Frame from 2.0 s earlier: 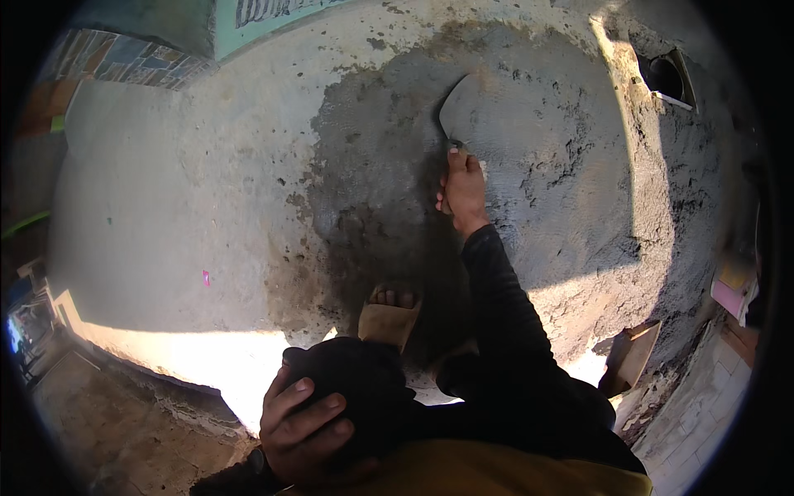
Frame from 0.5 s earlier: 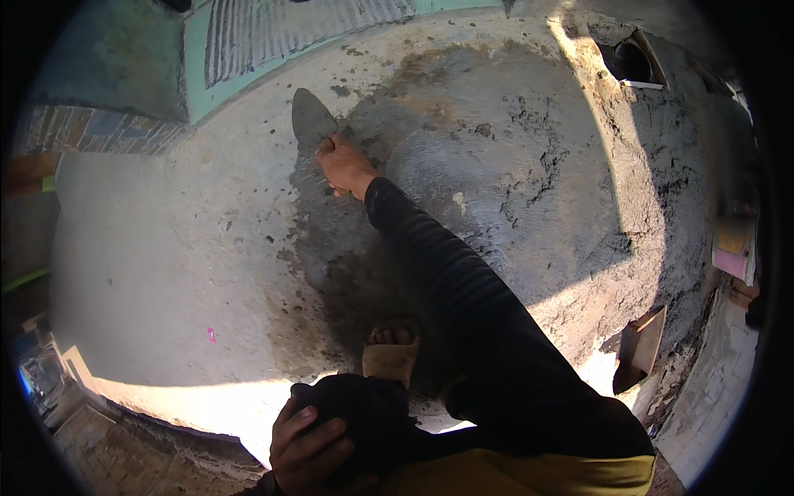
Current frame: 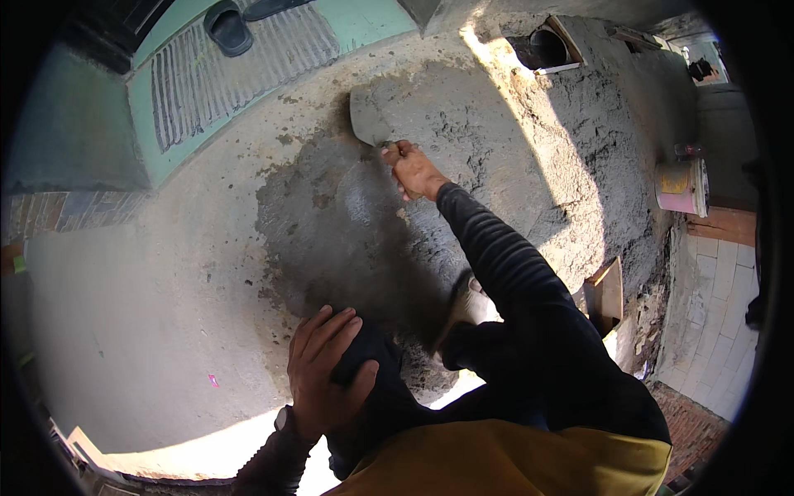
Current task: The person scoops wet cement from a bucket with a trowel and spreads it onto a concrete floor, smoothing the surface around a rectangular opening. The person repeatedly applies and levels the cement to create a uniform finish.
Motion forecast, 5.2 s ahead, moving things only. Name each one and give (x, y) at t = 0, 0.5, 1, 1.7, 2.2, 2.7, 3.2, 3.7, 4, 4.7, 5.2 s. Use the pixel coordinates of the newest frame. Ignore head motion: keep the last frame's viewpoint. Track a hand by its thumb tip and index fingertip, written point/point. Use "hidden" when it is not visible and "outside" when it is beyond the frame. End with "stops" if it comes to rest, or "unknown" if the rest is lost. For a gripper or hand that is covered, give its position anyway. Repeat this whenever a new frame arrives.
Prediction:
metal cement trowel: (375, 126) (408, 100) (388, 94) (409, 108) (480, 96) (515, 108) (537, 128) (504, 122) (443, 155) (490, 154) (406, 285)
left hand: (367, 366)/(354, 325) (321, 339)/(308, 294) (353, 316)/(343, 272) (324, 321)/(312, 281) (336, 297)/(327, 259) (332, 294)/(320, 256) (335, 277)/(329, 241) (330, 275)/(324, 241) (329, 285)/(328, 246) (322, 293)/(324, 252) (312, 300)/(315, 259)
right hand: (383, 150)/(388, 157) (401, 119)/(400, 129) (402, 112)/(399, 121) (430, 122)/(430, 130) (491, 113)/(485, 125) (525, 126)/(516, 136) (537, 145)/(526, 154) (502, 142)/(497, 154) (457, 186)/(454, 196) (489, 169)/(483, 186) (435, 300)/(441, 292)

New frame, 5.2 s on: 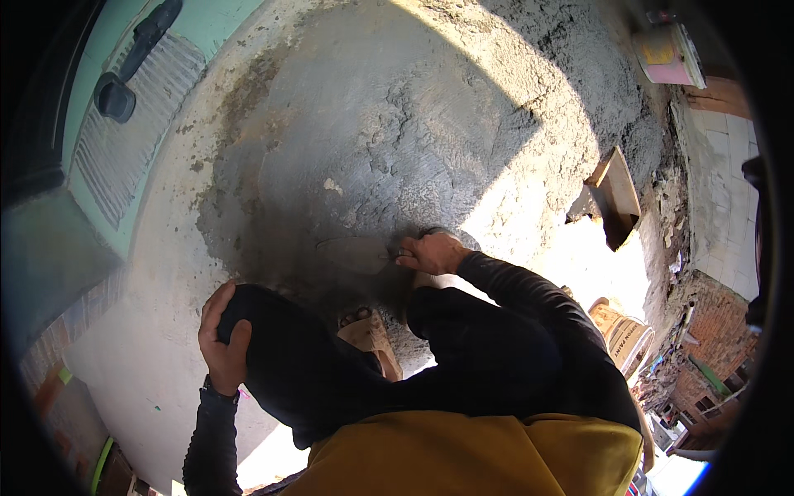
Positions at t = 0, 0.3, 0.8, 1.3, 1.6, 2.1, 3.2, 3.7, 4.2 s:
metal cement trowel: (367, 254) (481, 87) (465, 104) (506, 156) (517, 112) (515, 274) (555, 186) (546, 224) (552, 229)
left hand: (244, 324)/(232, 286) (238, 332)/(225, 295) (229, 298)/(219, 265) (248, 266)/(240, 229) (261, 237)/(258, 209) (278, 255)/(278, 220) (253, 291)/(248, 253) (271, 278)/(267, 239) (269, 277)/(266, 239)
right hand: (401, 262)/(410, 248) (491, 103)/(487, 126) (467, 131)/(469, 136) (518, 172)/(522, 185) (518, 151)/(515, 157) (493, 268)/(488, 269) (541, 176)/(531, 181) (540, 233)/(526, 239) (549, 247)/(533, 254)

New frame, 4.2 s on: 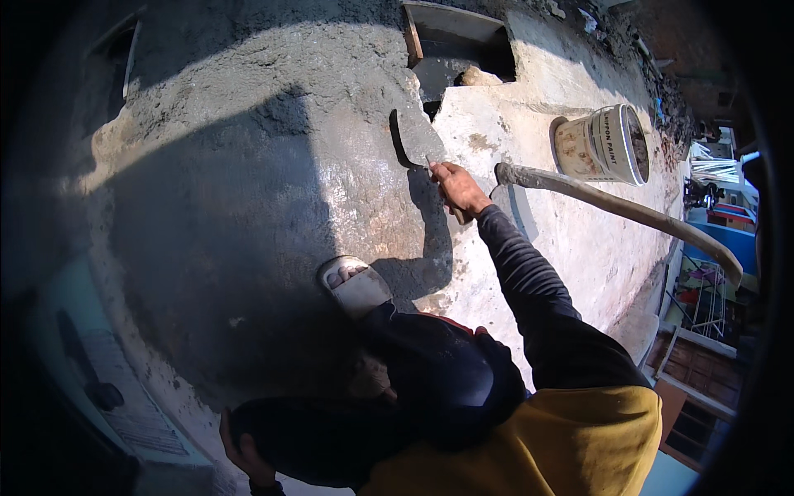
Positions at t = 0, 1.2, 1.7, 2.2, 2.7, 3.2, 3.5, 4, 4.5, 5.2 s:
metal cement trowel: (421, 145) (424, 141) (358, 127) (313, 164) (302, 111) outside (311, 103) (281, 78) outside (214, 32)
left hand: (243, 434)/(226, 409) (243, 436)/(228, 412) (250, 430)/(229, 406) (261, 390)/(239, 366) (263, 389)/(237, 370) (257, 375)/(247, 374) (194, 357)/(162, 351) (101, 148)/(81, 157) (84, 159)/(67, 151) (104, 213)/(88, 220)
right hand: (433, 164)/(432, 181) (440, 147)/(435, 171) (372, 147)/(373, 168) (358, 167)/(379, 157) (338, 101)/(351, 95) outside (336, 95)/(333, 98) (303, 60)/(314, 58) outside (238, 18)/(248, 9)

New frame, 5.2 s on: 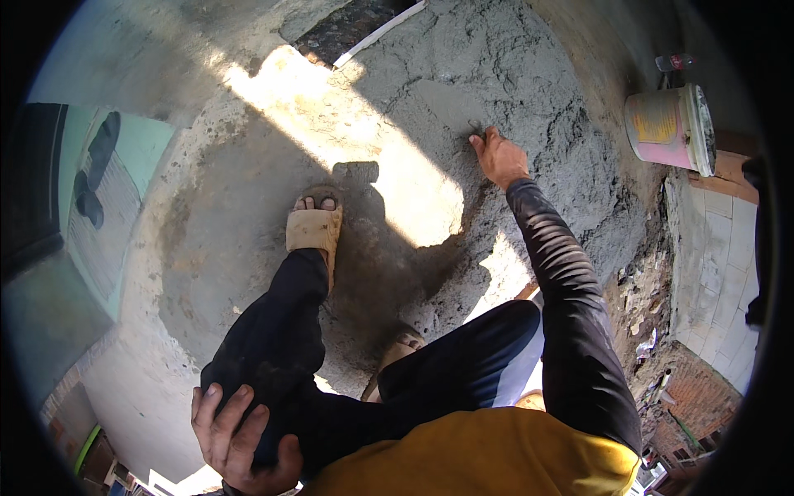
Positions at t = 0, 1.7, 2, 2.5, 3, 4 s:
metal cement trowel: (452, 118) (409, 113) (418, 112) (393, 86) (457, 67) (498, 22)
left hand: (286, 434)/(259, 406) (243, 427)/(222, 401) (227, 355)/(216, 317) (149, 21)/outside unknown
right hand: (476, 140)/(490, 137) (433, 132)/(452, 138) (449, 119)/(466, 115) (413, 103)/(432, 117) (450, 86)/(437, 105) (483, 36)/(482, 47)

